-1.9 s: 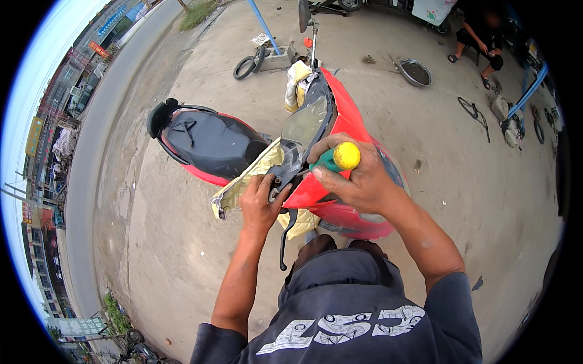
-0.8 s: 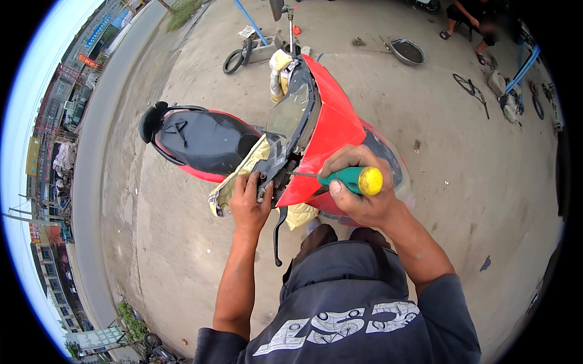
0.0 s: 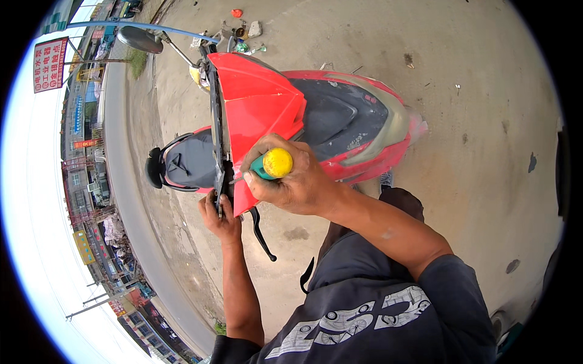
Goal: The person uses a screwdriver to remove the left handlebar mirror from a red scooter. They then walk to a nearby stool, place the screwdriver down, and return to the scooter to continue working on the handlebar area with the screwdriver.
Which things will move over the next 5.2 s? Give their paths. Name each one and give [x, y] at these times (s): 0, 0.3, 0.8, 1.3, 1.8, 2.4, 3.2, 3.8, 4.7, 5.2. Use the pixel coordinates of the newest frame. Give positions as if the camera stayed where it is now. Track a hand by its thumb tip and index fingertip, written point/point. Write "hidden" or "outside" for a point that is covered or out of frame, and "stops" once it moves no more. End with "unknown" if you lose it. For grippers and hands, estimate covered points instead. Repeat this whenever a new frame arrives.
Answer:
green and yellow screwdriver: [265, 167] [271, 163] [265, 169] [279, 177] [304, 246] [301, 246] [328, 213] [318, 226] [265, 184] [266, 180]
black scooter dashboard cover: [220, 132] [216, 131] [219, 138] [216, 142] [218, 143] [203, 141] hidden hidden hidden hidden
left hand: [222, 196]/[213, 190] [219, 196]/[211, 190] [223, 190]/[216, 186] [228, 184]/[219, 180] [223, 183]/[217, 180] [207, 182]/[205, 179] [192, 183]/[193, 183] [196, 186]/[200, 190] [197, 190]/[196, 186] [197, 196]/[200, 189]
right hand: [250, 178]/[255, 166] [255, 174]/[261, 163] [260, 166]/[269, 166] [294, 169]/[289, 163] [304, 253]/[299, 244] [298, 250]/[297, 243] [320, 227]/[321, 219] [309, 239]/[315, 227] [257, 190]/[269, 181] [259, 188]/[271, 174]

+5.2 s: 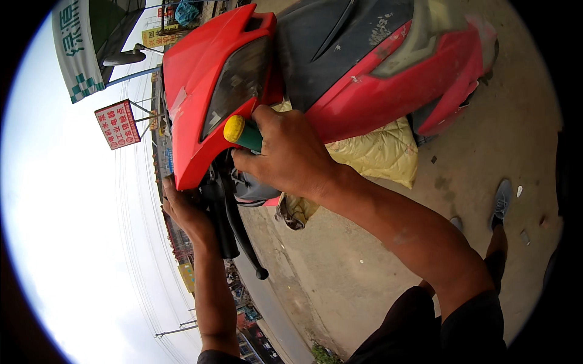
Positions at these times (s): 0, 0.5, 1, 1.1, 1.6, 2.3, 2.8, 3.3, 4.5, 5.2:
green and yellow screwdriver: [248, 136] [257, 128] [350, 137] [339, 145] [402, 149] [399, 144] [316, 157] [246, 150] [248, 134] [278, 118]
left hand: [168, 177]/[185, 173] [169, 175]/[187, 177] [172, 170]/[189, 164] [171, 170]/[190, 165] [166, 169]/[190, 166] [170, 167]/[187, 171] [167, 169]/[187, 173] [170, 169]/[190, 164] [202, 164]/[202, 160] [219, 158]/[211, 156]
right hand: [240, 152]/[255, 126] [243, 145]/[262, 130] [351, 73]/[353, 124] [363, 80]/[356, 140] [424, 120]/[403, 140] [439, 130]/[405, 127] [339, 144]/[338, 136] [223, 174]/[244, 144] [246, 132]/[257, 120] [276, 99]/[293, 90]

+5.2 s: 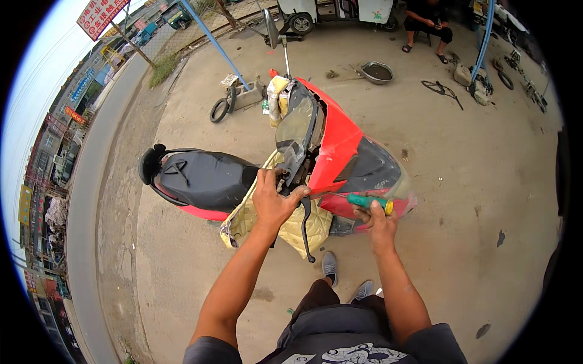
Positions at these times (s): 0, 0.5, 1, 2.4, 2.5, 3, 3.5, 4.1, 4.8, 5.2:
green and yellow screwdriver: [358, 200] [395, 204] [345, 164] [338, 167] [338, 168] [338, 173] [338, 175] [330, 178] stops
left hand: [311, 189]/[281, 174] [315, 192]/[281, 177] [301, 186]/[280, 180] [298, 191]/[282, 180] [295, 195]/[283, 181] [290, 199]/[286, 183] [288, 200]/[286, 184] [290, 197]/[286, 185] [288, 195]/[284, 183] [287, 196]/[282, 182]
right hand: [375, 201]/[367, 196] [427, 192]/[410, 193] [316, 145]/[319, 158] [308, 152]/[308, 162] [307, 153]/[308, 162] [314, 147]/[314, 158] [313, 154]/[313, 163] [306, 158]/[307, 167] [301, 160]/[304, 167] [303, 161]/[304, 169]

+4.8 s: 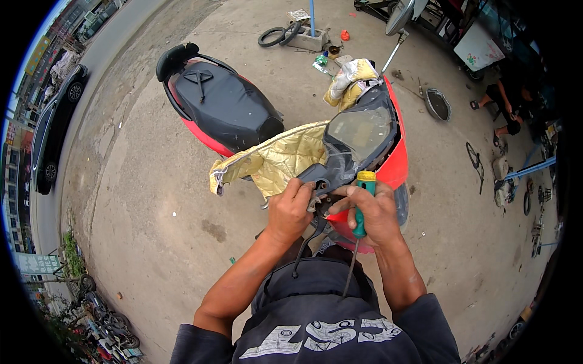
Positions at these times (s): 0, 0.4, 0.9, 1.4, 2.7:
green and yellow screwdriver: [360, 224] [362, 220] [361, 216] [362, 214] [397, 166]
left hand: [308, 196]/[313, 185] [306, 197]/[311, 183] [306, 196]/[310, 180] [322, 189]/[317, 175] [317, 183]/[311, 171]
right hand: [351, 188]/[347, 193] [350, 187]/[344, 191] [347, 186]/[344, 186] [349, 186]/[343, 185] [376, 149]/[384, 143]

